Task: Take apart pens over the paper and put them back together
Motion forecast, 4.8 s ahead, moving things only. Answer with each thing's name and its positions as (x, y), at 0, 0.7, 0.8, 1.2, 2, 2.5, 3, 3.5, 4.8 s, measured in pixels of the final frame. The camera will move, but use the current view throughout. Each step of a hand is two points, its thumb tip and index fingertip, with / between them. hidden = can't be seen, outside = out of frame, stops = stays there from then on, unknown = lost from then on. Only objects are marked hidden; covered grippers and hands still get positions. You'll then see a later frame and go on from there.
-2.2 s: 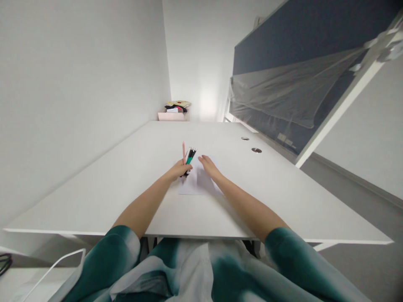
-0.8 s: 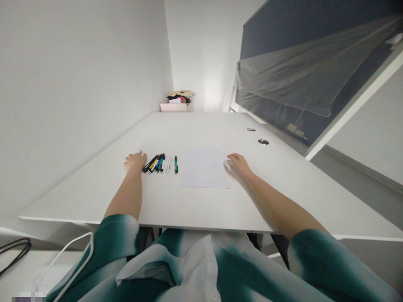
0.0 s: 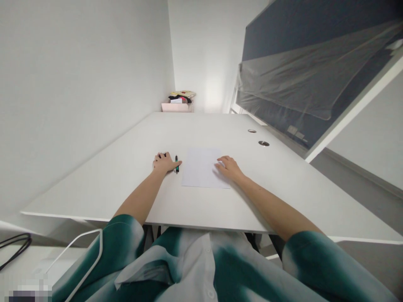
green and black pen: (177, 164) (167, 164) (168, 163) (165, 163) (165, 163) (165, 163) (165, 163) (165, 163) hidden
left hand: (179, 161)/(167, 154) (169, 160)/(165, 150) (175, 158)/(169, 147) (191, 163)/(186, 157) (183, 162)/(182, 157) (184, 162)/(182, 157) (184, 162)/(182, 157) (184, 162)/(182, 157) (167, 157)/(164, 156)
right hand: (216, 165)/(215, 161) (211, 168)/(211, 163) (216, 163)/(216, 158) (224, 164)/(225, 158) (227, 165)/(226, 161) stops

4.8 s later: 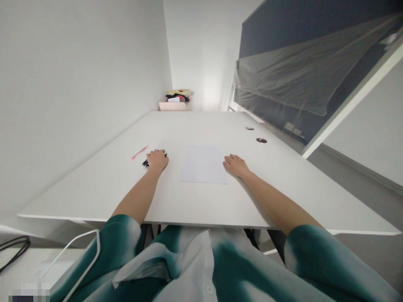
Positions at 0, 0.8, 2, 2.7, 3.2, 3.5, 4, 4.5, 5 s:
green and black pen: hidden (177, 160) (205, 158) stops
left hand: (165, 156)/(162, 155) (179, 152)/(178, 156) (193, 157)/(191, 156) (193, 159)/(191, 158) (193, 159)/(191, 158) stops
right hand: (224, 162)/(224, 160) (225, 162)/(225, 158) (215, 158)/(217, 157) stops

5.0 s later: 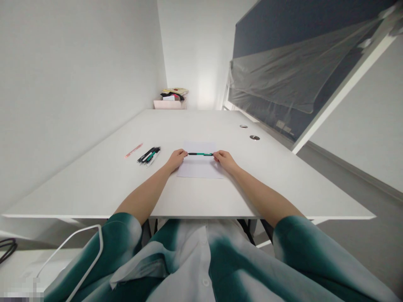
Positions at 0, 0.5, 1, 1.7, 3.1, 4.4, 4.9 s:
right hand: (211, 152)/(214, 158) (211, 152)/(214, 159) (212, 152)/(214, 159) (212, 152)/(214, 159) (212, 153)/(213, 156) (210, 154)/(210, 160) (205, 162)/(203, 161)

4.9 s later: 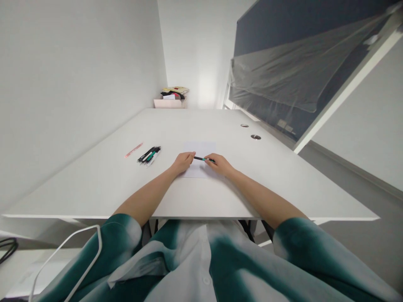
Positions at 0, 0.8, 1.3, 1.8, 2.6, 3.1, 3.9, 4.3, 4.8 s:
green and black pen: (204, 159) (205, 160) (206, 158) (209, 158) (221, 154) (209, 158) stops
thin ink refill: hidden hidden hidden hidden (193, 153) (194, 157) (200, 160) (210, 161) (207, 161)
small pen tip cone: hidden hidden hidden hidden (186, 153) (191, 157) (195, 159) (191, 157) (197, 159)
left hand: (194, 152)/(191, 162) (195, 155)/(194, 158) (196, 155)/(195, 157) (196, 158)/(197, 157) (188, 154)/(188, 154) (191, 158)/(192, 158) (196, 160)/(197, 160) (191, 159)/(193, 159) (199, 161)/(200, 162)
right hand: (206, 161)/(203, 160) (207, 162)/(204, 163) (207, 160)/(205, 162) (208, 160)/(206, 162) (223, 156)/(219, 156) (212, 158)/(208, 158) (204, 162)/(202, 162) (211, 161)/(209, 163) (204, 163)/(202, 161)

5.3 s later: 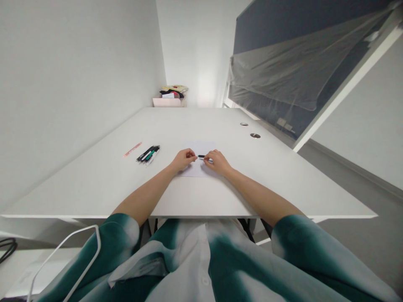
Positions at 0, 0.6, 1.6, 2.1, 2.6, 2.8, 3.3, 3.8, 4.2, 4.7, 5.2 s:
left hand: (197, 158)/(196, 158) (192, 160)/(193, 161) (178, 153)/(179, 151) (178, 154)/(178, 152) (177, 155)/(178, 152) (177, 155)/(178, 152) (177, 155)/(179, 152) (177, 155)/(179, 152) (178, 155)/(179, 153) (178, 155)/(179, 152) (192, 157)/(193, 156)
right hand: (204, 161)/(203, 162) (205, 162)/(205, 163) (223, 153)/(222, 151) stops

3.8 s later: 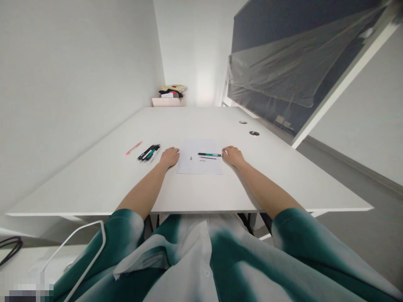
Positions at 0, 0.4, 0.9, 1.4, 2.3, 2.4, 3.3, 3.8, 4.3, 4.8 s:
left hand: (178, 153)/(179, 151) (178, 153)/(179, 151) (178, 153)/(179, 151) (192, 155)/(193, 154) (197, 159)/(198, 161) (196, 158)/(197, 160) (199, 159)/(201, 159) (193, 160)/(195, 156) (195, 159)/(196, 158) (198, 160)/(199, 159)
right hand: (223, 153)/(222, 151) (224, 153)/(222, 151) (224, 153)/(222, 151) (217, 152)/(215, 151) (209, 158)/(208, 159) (209, 158)/(208, 159) (205, 160)/(203, 159) stops

